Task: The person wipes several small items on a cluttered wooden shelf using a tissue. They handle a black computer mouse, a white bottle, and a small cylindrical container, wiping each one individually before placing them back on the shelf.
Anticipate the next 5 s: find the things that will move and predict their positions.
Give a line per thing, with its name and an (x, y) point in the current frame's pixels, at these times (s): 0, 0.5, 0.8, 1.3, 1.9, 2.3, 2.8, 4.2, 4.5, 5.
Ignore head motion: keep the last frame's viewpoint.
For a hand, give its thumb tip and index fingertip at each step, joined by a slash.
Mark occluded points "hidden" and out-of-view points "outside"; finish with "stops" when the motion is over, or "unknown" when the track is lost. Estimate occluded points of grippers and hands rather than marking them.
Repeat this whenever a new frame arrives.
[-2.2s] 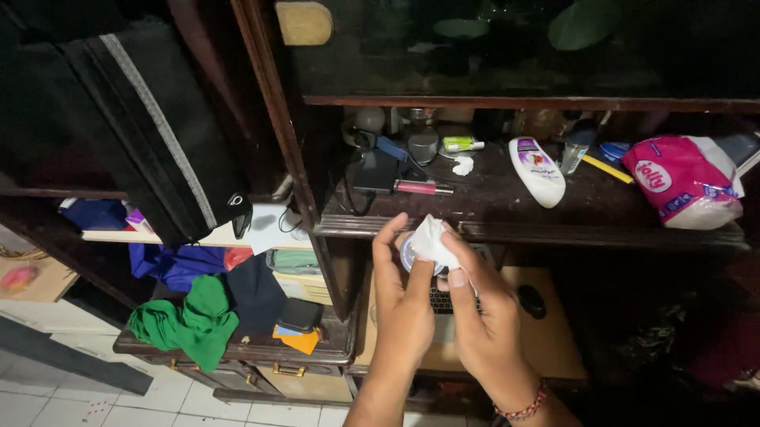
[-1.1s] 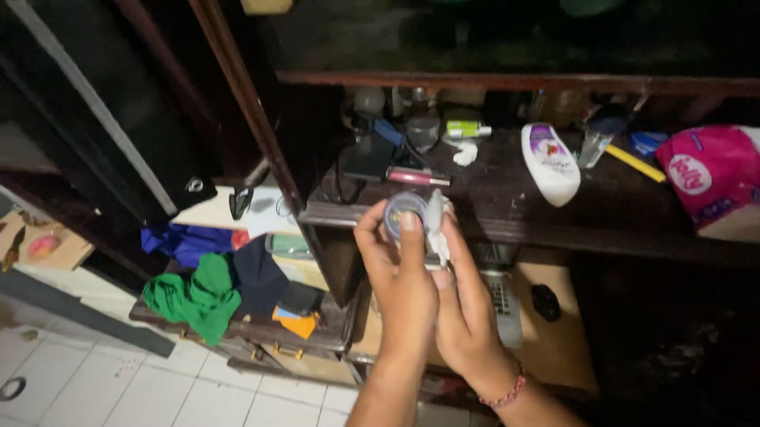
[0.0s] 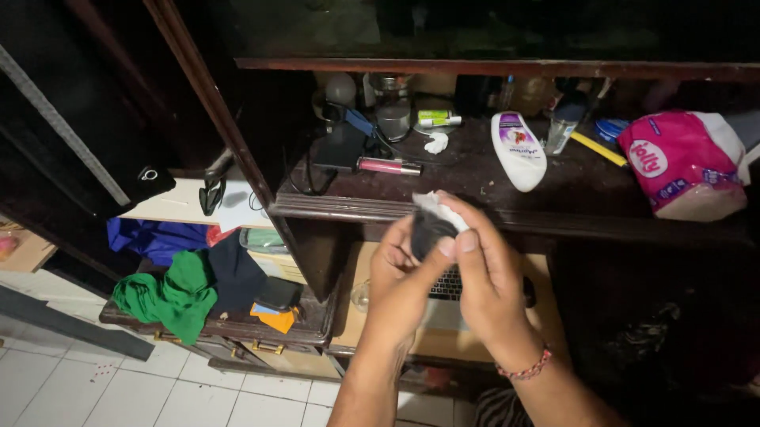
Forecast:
small round black jar: (432, 235) (430, 255) (432, 247) (478, 248) (499, 218) (506, 238) (449, 191) (456, 182) (441, 175) (439, 178)
white wiping tissue: (439, 208) (433, 229) (452, 229) (490, 214) (541, 211) (520, 210) (487, 190) (480, 152) (477, 166) (474, 175)
left hand: (456, 238)/(435, 211) (456, 257)/(447, 228) (456, 255)/(441, 230) (497, 253)/(482, 240) (519, 217)/(501, 211) (532, 242)/(519, 217) (463, 195)/(438, 178) (461, 179)/(452, 168) (449, 178)/(441, 177) (451, 176)/(445, 178)
right hand: (466, 235)/(446, 200) (461, 274)/(449, 219) (465, 277)/(462, 222) (515, 262)/(508, 207) (541, 269)/(548, 207) (553, 241)/(526, 203) (492, 241)/(495, 183) (505, 198)/(494, 140) (467, 225)/(485, 156) (463, 233)/(479, 169)

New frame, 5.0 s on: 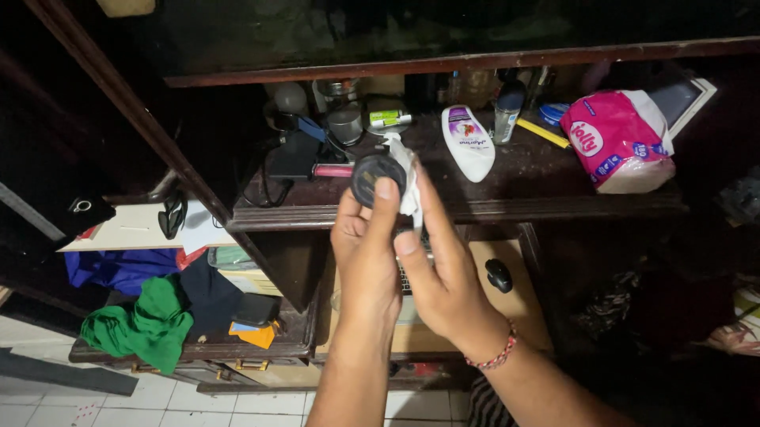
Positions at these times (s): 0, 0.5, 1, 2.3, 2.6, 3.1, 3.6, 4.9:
small round black jar: (378, 180) (381, 181) (391, 180) (387, 206) (401, 213) (405, 218) (419, 213) (385, 200)
white wiping tissue: (406, 174) (409, 188) (417, 174) (413, 209) (427, 201) (434, 238) (434, 187) (402, 173)
left hand: (387, 178)/(385, 180) (387, 189)/(390, 180) (408, 188)/(390, 178) (405, 210)/(393, 203) (412, 215)/(403, 205) (403, 221)/(405, 195) (427, 229)/(404, 190) (393, 196)/(392, 197)
right hand: (401, 233)/(412, 168) (405, 250)/(417, 185) (428, 221)/(424, 168) (421, 247)/(417, 209) (438, 212)/(426, 197) (442, 204)/(413, 208) (451, 192)/(440, 199) (412, 229)/(415, 168)

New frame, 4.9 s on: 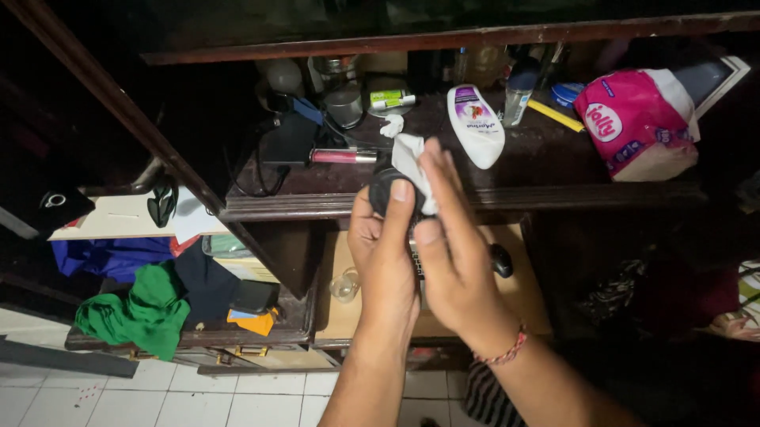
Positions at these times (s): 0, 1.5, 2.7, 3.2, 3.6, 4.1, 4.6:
small round black jar: (391, 192) (403, 212) (401, 209) (391, 187) (396, 187) (392, 178) (408, 187)
white wiping tissue: (412, 164) (407, 179) (416, 181) (419, 182) (422, 182) (419, 174) (426, 162)
left hand: (401, 188)/(399, 189) (416, 208)/(406, 203) (419, 206)/(404, 197) (405, 181)/(393, 177) (414, 181)/(395, 171) (408, 171)/(392, 169) (424, 177)/(402, 167)
right hand: (423, 226)/(426, 158) (431, 244)/(421, 172) (431, 237)/(428, 172) (423, 232)/(429, 169) (427, 226)/(427, 163) (424, 225)/(423, 162) (444, 204)/(437, 148)

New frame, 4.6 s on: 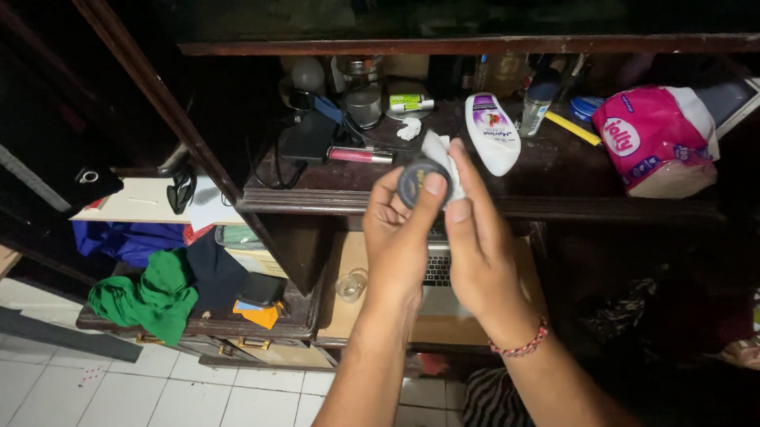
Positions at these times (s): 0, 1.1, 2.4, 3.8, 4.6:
small round black jar: (423, 185) (416, 202) (581, 181) hidden hidden
white wiping tissue: (443, 160) (442, 198) (592, 205) (522, 165) (560, 159)
white lotion bottle with purple label: (492, 133) (492, 133) hidden (494, 132) (511, 138)
left hand: (439, 175)/(418, 165) (422, 186)/(427, 195) (608, 202)/(554, 170) (502, 200)/(468, 172) (485, 207)/(456, 176)
right hand: (459, 203)/(454, 147) (451, 216)/(450, 184) (562, 180)/(574, 183) (485, 159)/(522, 155) (543, 144)/(553, 150)

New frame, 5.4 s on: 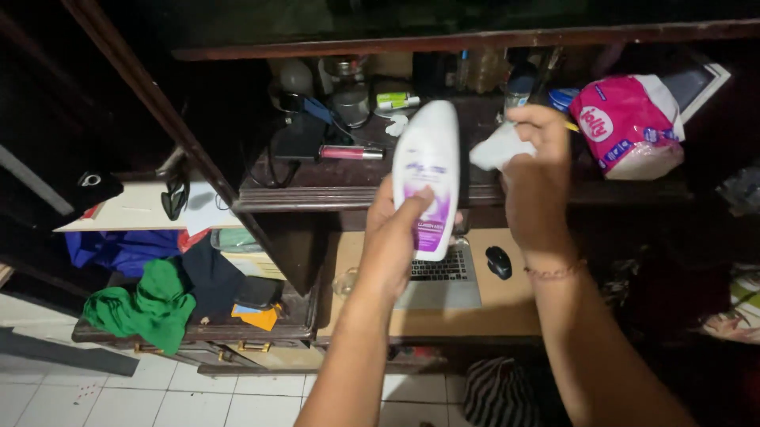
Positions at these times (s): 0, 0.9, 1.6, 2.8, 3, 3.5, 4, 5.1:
white wiping tissue: (500, 147) (379, 132) (360, 180) (264, 185) (264, 181) (282, 181) (323, 166) (388, 172)
white lotion bottle with purple label: (427, 179) (401, 151) (369, 166) (282, 202) (293, 191) (335, 187) (345, 178) (361, 191)
left hand: (431, 191)/(426, 174) (381, 170)/(401, 146) (338, 187)/(378, 167) (244, 221)/(287, 186) (264, 215)/(290, 200) (303, 210)/(324, 178) (312, 198)/(342, 171) (339, 197)/(331, 173)
right hand: (508, 159)/(508, 114) (387, 194)/(386, 128) (379, 265)/(363, 190) (288, 277)/(273, 184) (294, 284)/(276, 189) (314, 273)/(299, 191) (351, 279)/(337, 185) (415, 230)/(395, 186)

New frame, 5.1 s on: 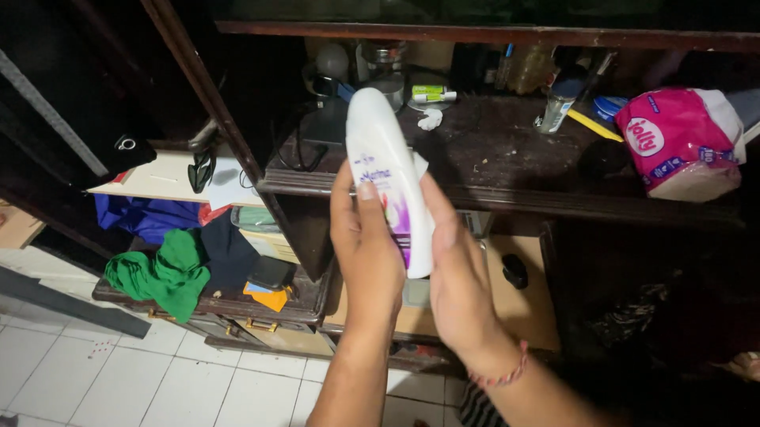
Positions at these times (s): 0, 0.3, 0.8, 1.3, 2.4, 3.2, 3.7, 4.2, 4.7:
white wiping tissue: (419, 165) (390, 166) (376, 184) (397, 135) (398, 152) (394, 189) (410, 131) (395, 206) (420, 124)
white lotion bottle with purple label: (387, 183) (368, 173) (359, 171) (384, 173) (382, 165) (379, 168) (407, 192) (361, 175) (410, 200)
left hand: (365, 187)/(358, 161) (372, 201)/(406, 170) (346, 178)/(408, 189) (388, 192)/(419, 185) (368, 170)/(415, 168) (348, 162)/(409, 155) (382, 178)/(423, 185) (337, 168)/(365, 168) (392, 181)/(416, 177)
right hand: (443, 230)/(425, 180) (413, 261)/(389, 184) (386, 305)/(376, 215) (407, 254)/(394, 172) (402, 268)/(395, 185) (422, 289)/(397, 210) (436, 187)/(419, 139) (421, 258)/(406, 208) (447, 173)/(427, 141)

